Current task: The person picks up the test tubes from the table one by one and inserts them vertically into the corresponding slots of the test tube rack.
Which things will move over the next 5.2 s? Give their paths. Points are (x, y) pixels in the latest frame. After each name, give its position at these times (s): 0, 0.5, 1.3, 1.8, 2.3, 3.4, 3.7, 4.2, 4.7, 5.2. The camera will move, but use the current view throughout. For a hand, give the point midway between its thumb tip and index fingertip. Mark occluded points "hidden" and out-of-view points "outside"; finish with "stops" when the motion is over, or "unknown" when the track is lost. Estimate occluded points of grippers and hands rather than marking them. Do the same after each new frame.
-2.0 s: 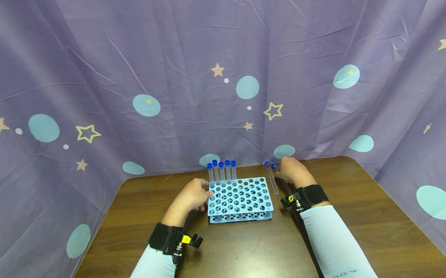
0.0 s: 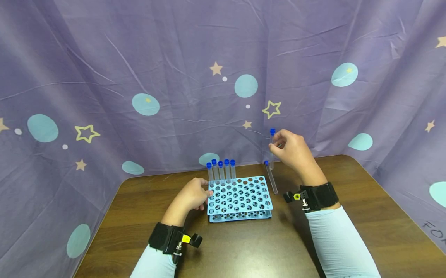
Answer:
clear test tube with blue cap: (272, 149) (272, 146) (268, 144) (256, 150) (248, 155) (240, 169) stops
right hand: (268, 144) (268, 142) (263, 142) (253, 147) (245, 153) (235, 168) (234, 169) stops

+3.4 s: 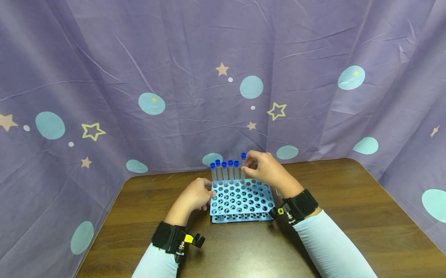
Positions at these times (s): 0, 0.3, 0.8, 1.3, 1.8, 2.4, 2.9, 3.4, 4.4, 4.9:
right hand: (239, 169) (238, 171) (238, 172) (238, 173) (238, 173) (239, 174) (249, 167) (264, 162) (269, 172) (268, 177)

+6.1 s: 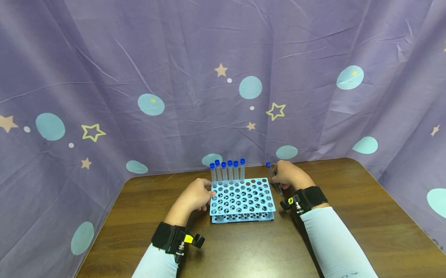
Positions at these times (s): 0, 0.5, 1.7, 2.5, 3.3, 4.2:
clear test tube with blue cap: (275, 179) (275, 179) (271, 166) (267, 157) (260, 159) (250, 166)
right hand: (267, 180) (268, 178) (267, 164) (263, 160) (256, 164) (246, 171)

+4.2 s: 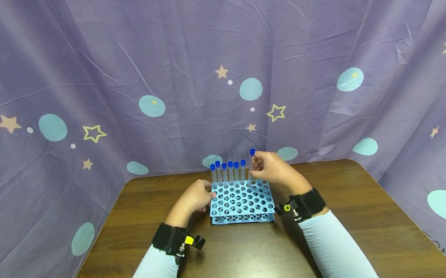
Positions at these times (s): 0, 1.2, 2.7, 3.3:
right hand: (247, 172) (245, 179) stops

